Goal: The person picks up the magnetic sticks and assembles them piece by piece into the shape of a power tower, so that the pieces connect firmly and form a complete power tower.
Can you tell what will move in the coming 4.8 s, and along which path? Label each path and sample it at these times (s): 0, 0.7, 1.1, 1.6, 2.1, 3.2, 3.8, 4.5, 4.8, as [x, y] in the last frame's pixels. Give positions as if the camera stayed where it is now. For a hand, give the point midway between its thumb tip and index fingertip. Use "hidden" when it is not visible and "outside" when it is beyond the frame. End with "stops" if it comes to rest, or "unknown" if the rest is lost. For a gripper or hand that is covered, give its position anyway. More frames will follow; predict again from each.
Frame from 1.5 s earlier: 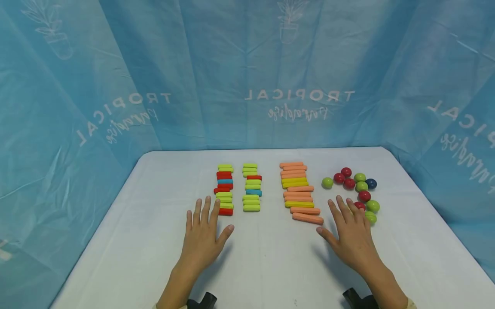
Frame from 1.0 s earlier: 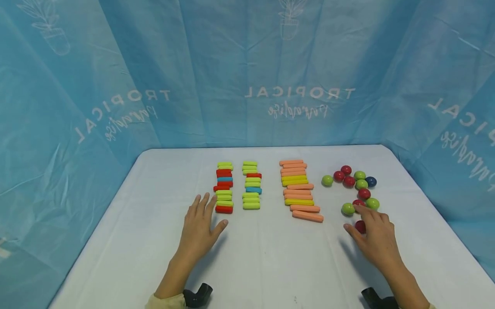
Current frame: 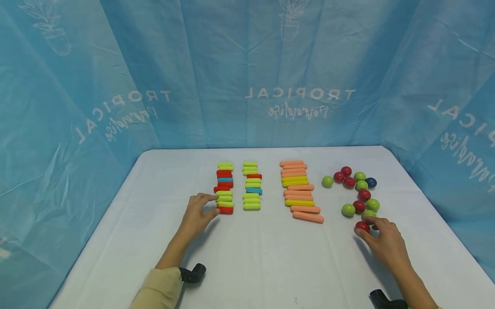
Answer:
short red magnetic stick: [225, 210] [225, 210] [224, 211] [224, 214] [247, 217] [250, 230] [239, 228] [244, 222] [243, 221]
red magnetic ball: [362, 228] [362, 229] [363, 229] [356, 226] [319, 218] [256, 217] [231, 211] [227, 228] [226, 227]
left hand: [214, 204] [221, 209] [220, 211] [222, 213] [245, 217] [246, 229] [233, 218] [236, 220] [237, 220]
right hand: [353, 224] [354, 226] [355, 226] [348, 223] [310, 215] [255, 203] [254, 200] [360, 209] [363, 214]

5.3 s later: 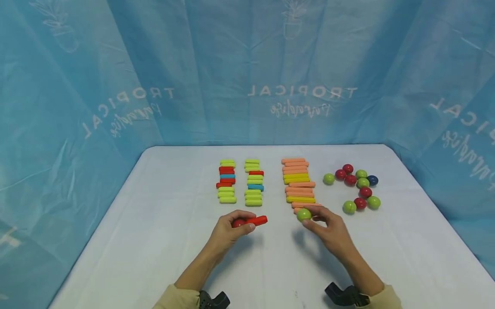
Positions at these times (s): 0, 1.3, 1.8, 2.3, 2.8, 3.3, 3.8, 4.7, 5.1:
short red magnetic stick: [258, 221] [237, 215] [235, 211] [246, 227] [243, 239] [247, 236] [259, 238] [247, 244] [248, 242]
red magnetic ball: [240, 224] [230, 234] [229, 230] [246, 245] [254, 250] [262, 240] [273, 243] [262, 237] [262, 234]
green magnetic ball: [304, 215] [244, 200] [242, 196] [245, 211] [229, 225] [229, 229] [241, 230] [231, 252] [232, 250]
short lime magnetic stick: [254, 203] [256, 203] [262, 207] [261, 216] [243, 219] [241, 220] [252, 222] [235, 233] [235, 232]
green magnetic ball: [350, 207] [350, 207] [350, 207] [350, 207] [350, 207] [351, 207] [283, 212] [237, 216] [236, 214]
left hand: [250, 220] [233, 217] [232, 212] [241, 221] [235, 221] [238, 223] [249, 224] [232, 226] [233, 221]
right hand: [298, 213] [247, 203] [254, 209] [253, 217] [293, 197] [339, 205] [279, 209] [247, 197] [252, 199]

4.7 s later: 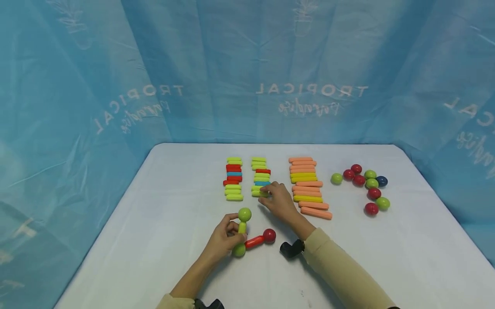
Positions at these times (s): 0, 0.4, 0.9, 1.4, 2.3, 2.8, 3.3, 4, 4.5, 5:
short red magnetic stick: [254, 242] [255, 240] [262, 236] [265, 240] [271, 250] [267, 249] [267, 249] [267, 249] [260, 247] [265, 248]
red magnetic ball: [269, 235] [269, 232] [275, 230] [279, 238] [286, 249] [284, 248] [284, 248] [284, 248] [276, 240] [279, 239]
green magnetic ball: [239, 250] [240, 248] [247, 244] [249, 245] [255, 253] [251, 250] [251, 250] [251, 250] [244, 252] [250, 258]
short lime magnetic stick: [242, 231] [243, 230] [249, 227] [254, 228] [260, 235] [258, 234] [258, 234] [258, 234] [247, 235] [250, 240]
green magnetic ball: [244, 215] [244, 212] [251, 210] [260, 213] [265, 221] [264, 220] [264, 220] [264, 220] [250, 220] [249, 224]
short lime magnetic stick: [259, 194] [265, 198] [270, 213] [269, 224] [274, 233] [274, 233] [274, 233] [274, 233] [262, 229] [264, 231]
short lime magnetic stick: [257, 188] [257, 188] [257, 188] [257, 188] [257, 188] [257, 188] [260, 189] [270, 210] [251, 211] [250, 215]
left hand: [239, 224] [240, 219] [248, 217] [253, 217] [255, 232] [250, 235] [248, 249] [251, 245] [241, 247] [243, 223]
right hand: [254, 195] [259, 197] [264, 212] [262, 222] [270, 232] [254, 187] [256, 191] [265, 210] [254, 184] [263, 189]

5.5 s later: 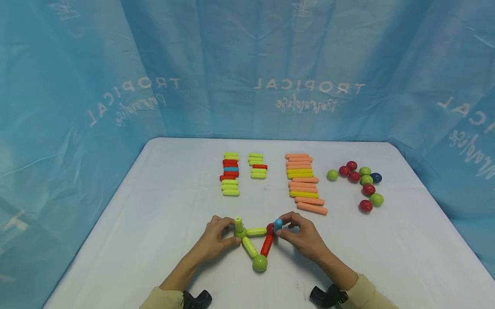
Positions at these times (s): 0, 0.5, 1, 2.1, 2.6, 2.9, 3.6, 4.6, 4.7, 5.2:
short red magnetic stick: [267, 245] [260, 248] [238, 244] [252, 220] stops
red magnetic ball: [271, 229] [263, 233] [237, 229] [244, 209] stops
green magnetic ball: [260, 264] [256, 268] [240, 263] [263, 234] stops
short lime magnetic stick: [250, 247] [243, 254] [224, 256] [246, 235] stops
green magnetic ball: [241, 233] [231, 241] [207, 249] [231, 235] stops
short lime magnetic stick: [257, 232] [248, 236] [223, 239] [238, 221] stops
short lime magnetic stick: [239, 225] [229, 233] [204, 242] [229, 229] stops
short blue magnetic stick: [278, 225] [265, 223] [236, 218] [243, 202] stops
short lime magnetic stick: [231, 192] [231, 192] [229, 193] [262, 224] stops
red magnetic ball: [366, 206] [366, 206] [366, 206] [366, 206] [366, 205] [354, 202] [241, 189] stops
green magnetic ball: [377, 199] [377, 199] [377, 199] [377, 199] [377, 199] [377, 199] [377, 199] [385, 201] [387, 203] [340, 204]
left hand: [236, 233] [227, 241] [206, 250] [216, 235] [224, 233] stops
right hand: [271, 226] [262, 217] [224, 195] [279, 204] [357, 200] [340, 198] [236, 187] [370, 192] [373, 196] [328, 198]

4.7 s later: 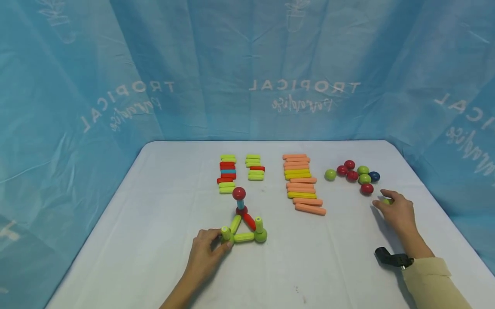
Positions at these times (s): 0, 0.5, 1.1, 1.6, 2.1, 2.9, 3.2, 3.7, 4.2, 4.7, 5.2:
short red magnetic stick: [250, 222] [250, 222] [250, 222] [250, 222] [250, 222] [257, 220] [255, 222] [250, 225] [246, 228] [241, 229] [256, 226]
red magnetic ball: [241, 211] [241, 211] [241, 211] [241, 211] [241, 211] [248, 209] [246, 210] [242, 212] [239, 215] [236, 216] [255, 212]
green magnetic ball: [261, 236] [261, 236] [261, 236] [261, 236] [261, 236] [269, 234] [266, 237] [260, 241] [256, 244] [251, 246] [262, 243]
short lime magnetic stick: [244, 238] [244, 238] [244, 238] [244, 238] [244, 238] [252, 236] [249, 237] [244, 240] [238, 243] [234, 244] [246, 237]
green magnetic ball: [228, 238] [228, 238] [228, 238] [228, 238] [228, 238] [237, 236] [235, 238] [229, 240] [222, 242] [218, 241] [231, 231]
short blue magnetic stick: [241, 204] [241, 204] [241, 204] [241, 204] [241, 204] [248, 202] [246, 202] [241, 207] [239, 208] [236, 210] [255, 206]
short lime magnetic stick: [259, 225] [259, 225] [259, 225] [259, 225] [259, 225] [268, 226] [265, 228] [260, 231] [255, 235] [251, 236] [263, 235]
red magnetic ball: [239, 193] [239, 193] [239, 193] [239, 193] [239, 193] [247, 191] [245, 192] [240, 195] [237, 198] [234, 198] [255, 194]
green magnetic ball: [386, 202] [338, 204] [258, 214] [261, 217] [261, 217] [268, 214] [269, 211] [264, 216] [254, 224] [249, 225] [263, 223]
red magnetic ball: [367, 189] [367, 189] [367, 189] [367, 189] [369, 187] [279, 199] [233, 220] [228, 227] [217, 231] [212, 230] [226, 220]
left hand: [224, 236] [224, 237] [224, 236] [224, 236] [227, 236] [233, 233] [232, 236] [229, 239] [218, 240] [215, 241] [227, 229]
right hand: [372, 195] [326, 198] [249, 211] [290, 194] [362, 182] [274, 198] [230, 218] [223, 224] [240, 197] [299, 203] [298, 209]

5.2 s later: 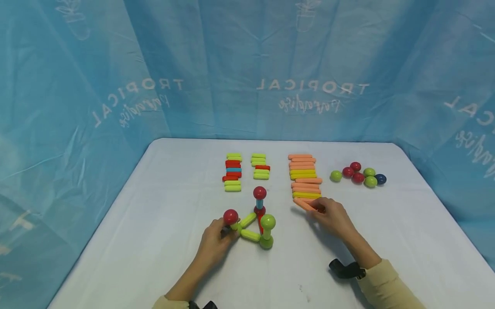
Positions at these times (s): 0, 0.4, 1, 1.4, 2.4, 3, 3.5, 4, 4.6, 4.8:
short red magnetic stick: [261, 225] [263, 227] [263, 227] [267, 227] [277, 228] [273, 225] [256, 233] [254, 231] stops
red magnetic ball: [260, 211] [262, 210] [262, 210] [262, 210] [288, 220] [286, 222] [271, 237] [268, 237] [266, 238] [263, 238]
green magnetic ball: [266, 242] [267, 242] [267, 242] [267, 242] [264, 238] [256, 229] [239, 230] hidden hidden hidden
short lime magnetic stick: [251, 235] [252, 234] [252, 234] [252, 234] hidden hidden [250, 217] [248, 216] stops
green magnetic ball: [236, 228] [239, 226] [239, 226] [239, 226] [259, 208] [263, 201] [260, 207] stops
short lime magnetic stick: [248, 220] [250, 218] [250, 218] [250, 218] [270, 212] [271, 208] [264, 220] hidden hidden hidden
short lime magnetic stick: [234, 225] [236, 223] [236, 223] [236, 223] [258, 201] [263, 195] [260, 200] stops
short blue magnetic stick: [260, 204] [263, 203] hidden hidden [287, 212] [287, 214] [272, 230] [269, 230] [267, 231] [263, 231]
short lime magnetic stick: [267, 233] [269, 234] [269, 234] [269, 234] [262, 232] [256, 222] [238, 226] [236, 222] [235, 221] [233, 218]
red magnetic ball: [260, 193] [262, 192] [262, 192] [262, 192] [288, 200] [288, 203] [273, 219] [269, 219] [267, 220] [264, 220]
green magnetic ball: [268, 221] [270, 223] [270, 223] [270, 223] [262, 221] [256, 211] [237, 216] [234, 211] stops
red magnetic ball: [230, 217] [233, 214] [233, 214] [233, 214] [256, 191] [261, 183] stops
long peach magnetic stick: [307, 207] [279, 211] [264, 208] [264, 212] [276, 219] [272, 217] [254, 224] [251, 222] [250, 222] [247, 220]
long peach magnetic stick: [310, 201] [310, 201] [310, 201] [310, 201] [321, 202] [300, 192] [268, 205] [264, 205] stops
left hand: [232, 226] [234, 225] [235, 224] [232, 223] [255, 222] [252, 226] [237, 225] [235, 221] [234, 219] [232, 217]
right hand: [302, 209] [273, 214] [262, 215] [273, 211] [315, 202] [293, 186] [263, 205] [259, 207] [257, 190] [253, 191]

